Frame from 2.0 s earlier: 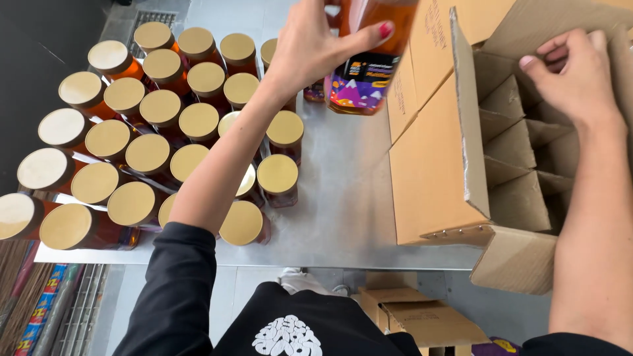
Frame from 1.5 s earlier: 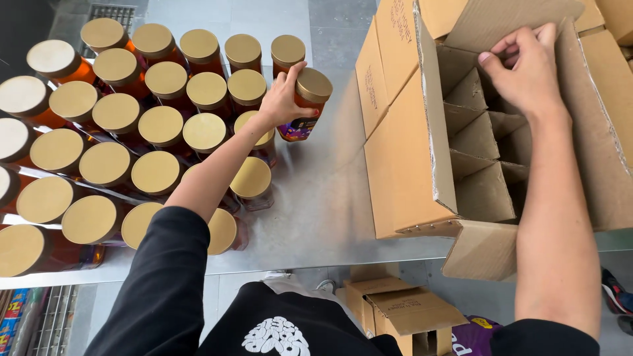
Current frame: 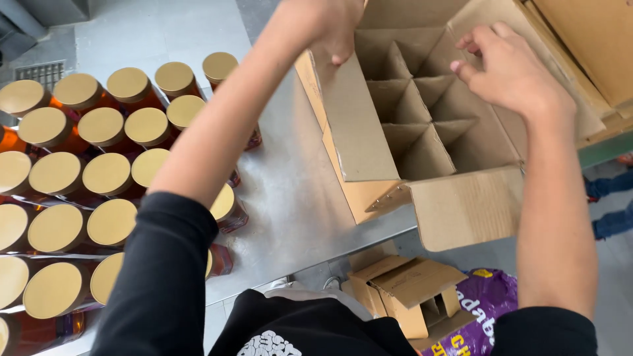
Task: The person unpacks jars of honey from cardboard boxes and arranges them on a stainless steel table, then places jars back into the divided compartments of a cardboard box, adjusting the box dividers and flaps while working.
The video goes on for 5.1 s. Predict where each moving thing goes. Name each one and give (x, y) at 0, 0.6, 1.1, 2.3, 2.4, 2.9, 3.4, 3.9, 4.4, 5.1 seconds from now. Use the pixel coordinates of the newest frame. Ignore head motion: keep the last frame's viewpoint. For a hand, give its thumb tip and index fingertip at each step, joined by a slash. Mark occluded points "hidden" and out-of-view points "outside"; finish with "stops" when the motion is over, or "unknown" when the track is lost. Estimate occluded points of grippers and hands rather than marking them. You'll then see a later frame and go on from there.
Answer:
cardboard box with dividers: (425, 119) (439, 132) (437, 130) (447, 135) (443, 137) (460, 174) (493, 249) outside outside outside
left hand: (326, 64)/(330, 44) (367, 61)/(384, 58) (368, 63)/(381, 59) (411, 84)/(346, 52) (405, 87)/(337, 64) (395, 128)/(392, 118) unknown
right hand: (461, 69)/(468, 48) (525, 242)/(497, 167) (490, 155)/(603, 99) (512, 158)/(538, 144) (508, 160)/(520, 150) (520, 194)/(515, 173) outside outside outside outside

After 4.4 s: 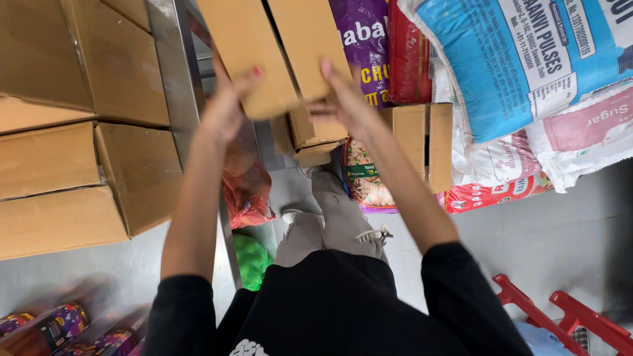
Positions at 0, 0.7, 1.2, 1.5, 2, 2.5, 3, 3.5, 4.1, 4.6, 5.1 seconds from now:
cardboard box with dividers: (277, 49) (373, 64) (362, 107) (363, 116) (368, 108) (357, 116) (348, 105) (339, 107) (310, 65) (336, 105) (344, 122)
open cardboard box: (309, 133) (309, 133) (309, 133) (309, 133) (309, 133) (300, 140) (295, 148) (286, 153) (286, 155) (285, 157) (292, 153)
left hand: (262, 77)/(221, 45) (355, 91)/(327, 67) (363, 125)/(330, 106) (364, 137)/(334, 115) (350, 153)/(336, 129) (322, 183)/(318, 162) (331, 186)/(321, 169) (333, 180)/(321, 169) (335, 179)/(308, 165) (318, 178)/(286, 166) (306, 182)/(295, 162)
right hand: (327, 65)/(350, 66) (397, 108)/(392, 118) (395, 137)/(375, 152) (390, 145)/(394, 153) (361, 158)/(351, 131) (373, 152)/(365, 143) (353, 154)/(362, 134) (343, 160)/(343, 128) (329, 110)/(326, 88) (346, 159)/(339, 125) (351, 178)/(352, 144)

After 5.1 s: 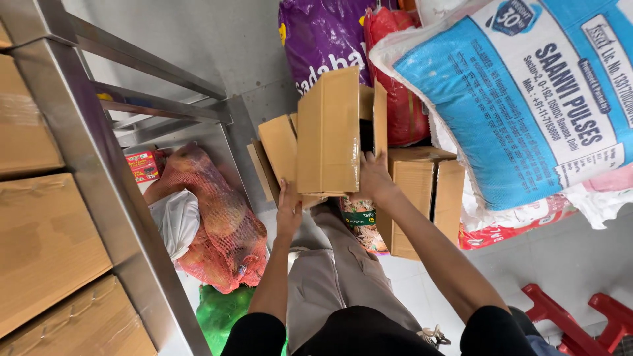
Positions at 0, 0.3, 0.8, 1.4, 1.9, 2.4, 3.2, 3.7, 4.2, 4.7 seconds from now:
cardboard box with dividers: (339, 133) (343, 151) (343, 212) hidden hidden hidden hidden hidden hidden hidden
open cardboard box: (281, 158) (282, 161) (276, 216) (267, 246) stops
left hand: (301, 202)/(286, 180) (299, 205)/(288, 186) (277, 281)/(275, 263) outside outside outside outside outside outside outside
right hand: (353, 203)/(351, 159) (359, 212)/(360, 163) (370, 201)/(382, 167) outside outside outside outside outside outside outside

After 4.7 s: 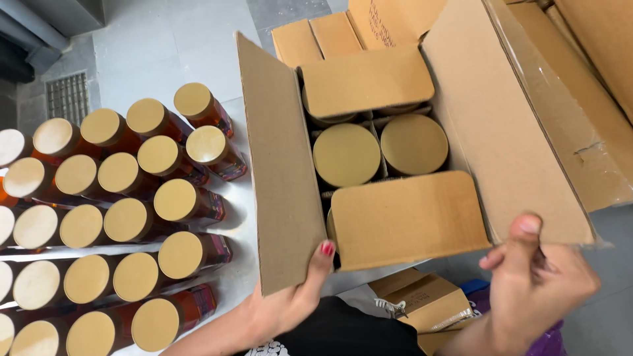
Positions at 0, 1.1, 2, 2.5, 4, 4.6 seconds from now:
cardboard box with teal sticker: (386, 158) (381, 174) (374, 185) (381, 177) (385, 166) (389, 166)
left hand: (325, 246)/(323, 258) (298, 206)/(301, 140) (304, 57)/(288, 69) (298, 59)/(297, 58) (306, 96)/(309, 58) (304, 93)/(307, 54)
right hand: (528, 210)/(499, 250) (438, 205)/(455, 184) (446, 355)/(454, 305) (426, 296)/(457, 283) (348, 266)/(347, 182) (344, 267)/(373, 191)

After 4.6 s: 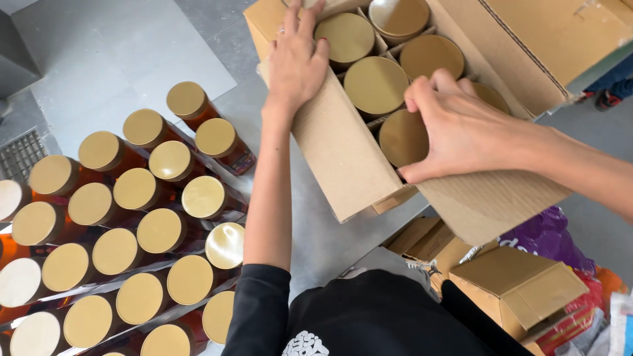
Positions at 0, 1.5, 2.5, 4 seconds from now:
cardboard box with teal sticker: (410, 99) (407, 120) (406, 109) (436, 92)
honey jar with gold lid: (404, 138) (214, 144) (248, 176) (249, 182)
honey jar with gold lid: (344, 38) (344, 38) (344, 38) (343, 66)
left hand: (321, 44)/(318, 4) (251, 145)/(158, 118) (270, 187)/(246, 160) (325, 92)/(355, 40)

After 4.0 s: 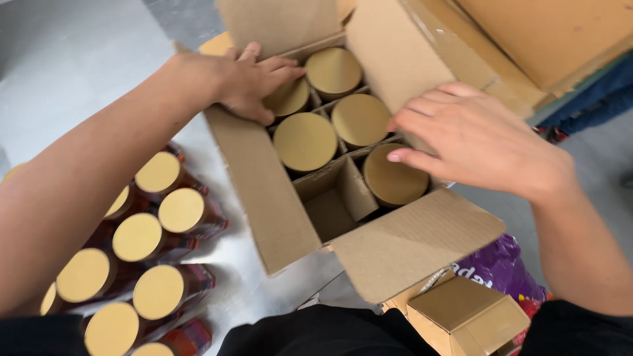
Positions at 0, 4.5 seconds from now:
honey jar with gold lid: (287, 96) (207, 244)
left hand: (270, 121)/(301, 71) (297, 180)/(293, 122)
right hand: (398, 157)/(405, 129) (439, 108)/(438, 89)

